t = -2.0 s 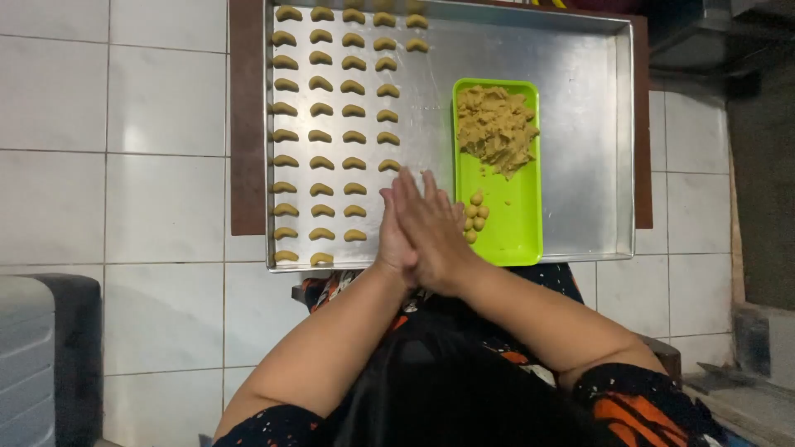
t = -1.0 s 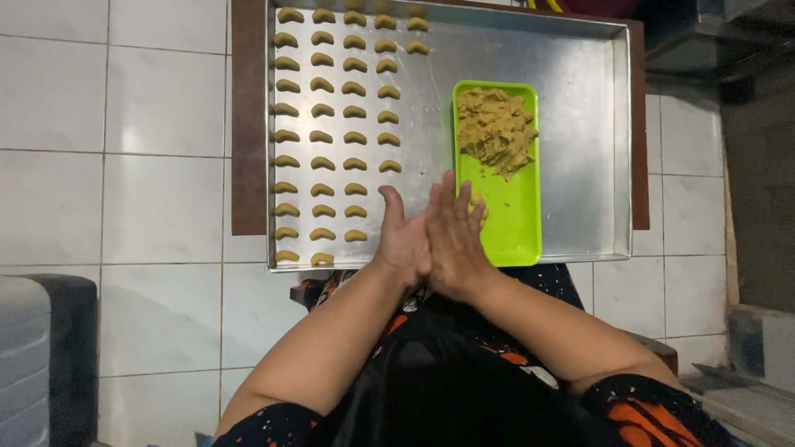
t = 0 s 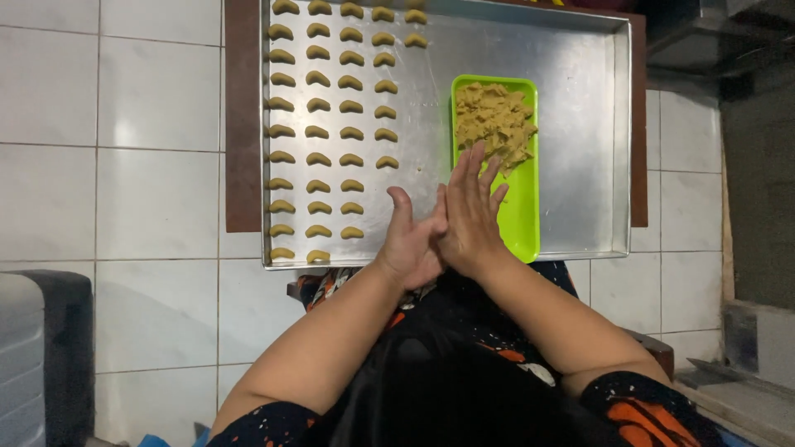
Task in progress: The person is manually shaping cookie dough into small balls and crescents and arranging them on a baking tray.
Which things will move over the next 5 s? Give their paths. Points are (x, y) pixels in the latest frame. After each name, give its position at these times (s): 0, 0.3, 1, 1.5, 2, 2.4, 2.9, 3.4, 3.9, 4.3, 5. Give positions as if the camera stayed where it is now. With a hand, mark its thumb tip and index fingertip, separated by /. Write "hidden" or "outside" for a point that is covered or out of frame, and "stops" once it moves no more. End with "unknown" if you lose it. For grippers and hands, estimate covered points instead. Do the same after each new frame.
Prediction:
left hand: (377, 193)/(454, 185) (375, 187)/(456, 189) (373, 183)/(443, 178) (381, 176)/(469, 186) (385, 182)/(464, 178) (377, 189)/(454, 185) (381, 186)/(460, 186) (375, 193)/(449, 207) (395, 184)/(457, 206) (390, 186)/(456, 181) (390, 186)/(459, 190)
right hand: (432, 219)/(464, 155) (397, 301)/(416, 202) (406, 300)/(401, 207) (417, 275)/(437, 189) (432, 264)/(445, 184) (413, 299)/(420, 209) (414, 295)/(426, 207) (442, 217)/(447, 141) (434, 225)/(451, 151) (441, 224)/(461, 158) (393, 302)/(406, 202)

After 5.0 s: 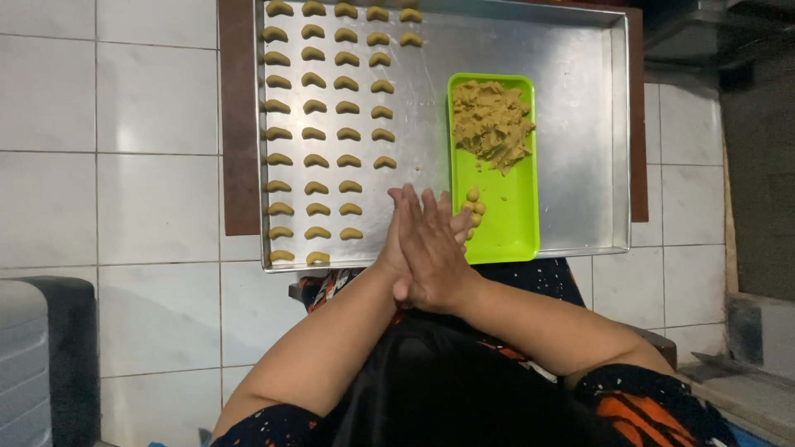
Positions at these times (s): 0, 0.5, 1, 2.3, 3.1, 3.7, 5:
small round dough ball: hidden hidden hidden hidden (451, 247) (476, 214) (472, 210)
left hand: (387, 185)/(455, 189) (383, 187)/(448, 191) (372, 188)/(448, 184) (376, 188)/(437, 185) (401, 185)/(470, 216) (426, 182)/(446, 204) (443, 200)/(444, 215)
right hand: (390, 302)/(403, 202) (395, 306)/(403, 209) (405, 314)/(403, 215) (394, 282)/(387, 195) (448, 253)/(455, 186) (475, 228)/(480, 203) (489, 197)/(491, 193)

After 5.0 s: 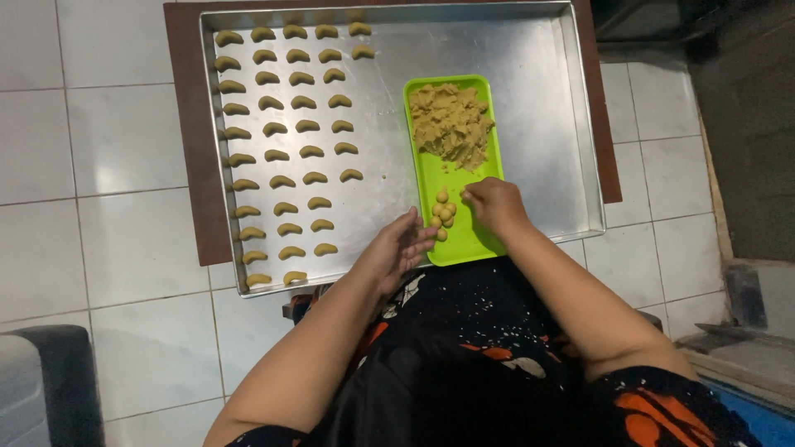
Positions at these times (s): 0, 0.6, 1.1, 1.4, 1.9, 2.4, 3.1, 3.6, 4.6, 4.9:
left hand: (413, 205)/(421, 218) (403, 197)/(433, 205) (393, 201)/(437, 196) (399, 205)/(418, 197) (336, 192)/(421, 190) (341, 193)/(419, 186) (353, 197)/(420, 189) (345, 210)/(406, 193) (338, 205)/(421, 187) (334, 210)/(407, 194)
right hand: (465, 196)/(466, 191) (400, 252)/(400, 243) (398, 252)/(397, 240) (402, 248)/(396, 245) (480, 139)/(478, 126) (470, 148)/(472, 135) (396, 252)/(394, 243) (360, 316)/(340, 229) (394, 247)/(424, 171) (375, 313)/(384, 214)

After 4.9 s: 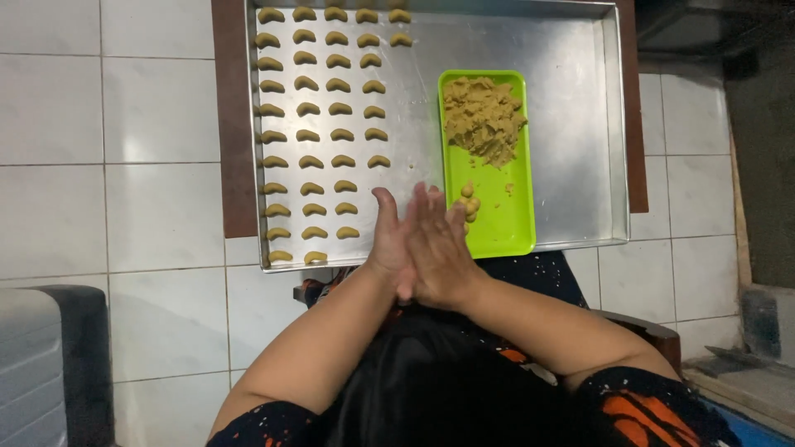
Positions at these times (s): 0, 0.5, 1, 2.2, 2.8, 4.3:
left hand: (364, 194)/(434, 185) (375, 191)/(461, 198) (379, 194)/(472, 199) (371, 193)/(436, 186) (372, 181)/(436, 174) (370, 185)/(446, 178)
right hand: (398, 298)/(412, 201) (410, 294)/(434, 193) (420, 258)/(449, 169) (385, 304)/(398, 204) (385, 292)/(382, 197) (398, 281)/(413, 200)

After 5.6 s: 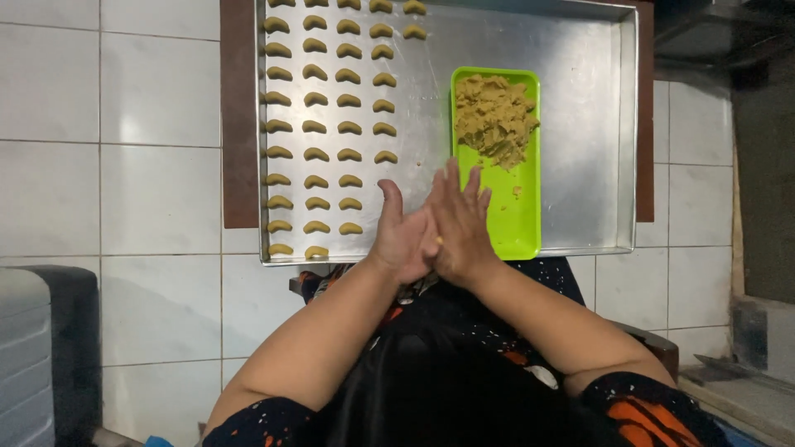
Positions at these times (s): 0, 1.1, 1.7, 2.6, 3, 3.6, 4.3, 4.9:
small round dough ball: (440, 240) hidden hidden hidden hidden hidden (489, 215) (489, 215)
left hand: (371, 178)/(456, 165) (385, 188)/(461, 190) (389, 173)/(455, 169) (395, 292)/(395, 200) (384, 178)/(446, 166) (409, 182)/(445, 203) (434, 194)/(445, 209) (429, 192)/(443, 203)
right hand: (425, 245)/(436, 174) (407, 239)/(430, 156) (386, 294)/(393, 190) (398, 271)/(416, 179) (402, 230)/(426, 154) (456, 241)/(444, 224) (482, 161)/(499, 143) (489, 167)/(491, 169)

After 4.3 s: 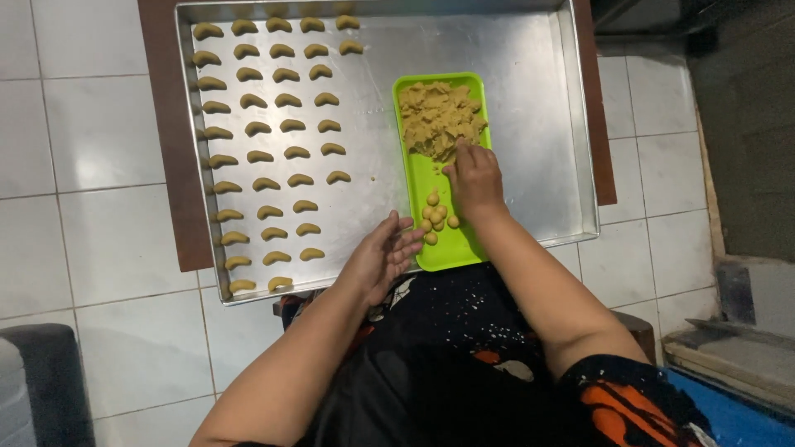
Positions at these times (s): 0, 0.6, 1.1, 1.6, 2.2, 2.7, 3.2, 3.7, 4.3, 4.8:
small rough lump of dough: hidden hidden (417, 224) (385, 244) (393, 249) (379, 254) (386, 256) (380, 247) (383, 244) hidden
left hand: (392, 209)/(410, 220) (387, 208)/(407, 214) (377, 201)/(409, 206) (356, 194)/(408, 196) (383, 207)/(407, 206) (319, 203)/(411, 192) (329, 207)/(405, 212) (342, 195)/(407, 190) (330, 195)/(410, 186) (334, 205)/(415, 195)
right hand: (443, 165)/(457, 146) (451, 171)/(453, 173) (433, 223)/(428, 217) (381, 272)/(380, 237) (404, 247)/(401, 234) (463, 135)/(462, 126) (380, 227)/(359, 223) (456, 160)/(443, 160) (435, 152)/(457, 143) (355, 245)/(351, 185)

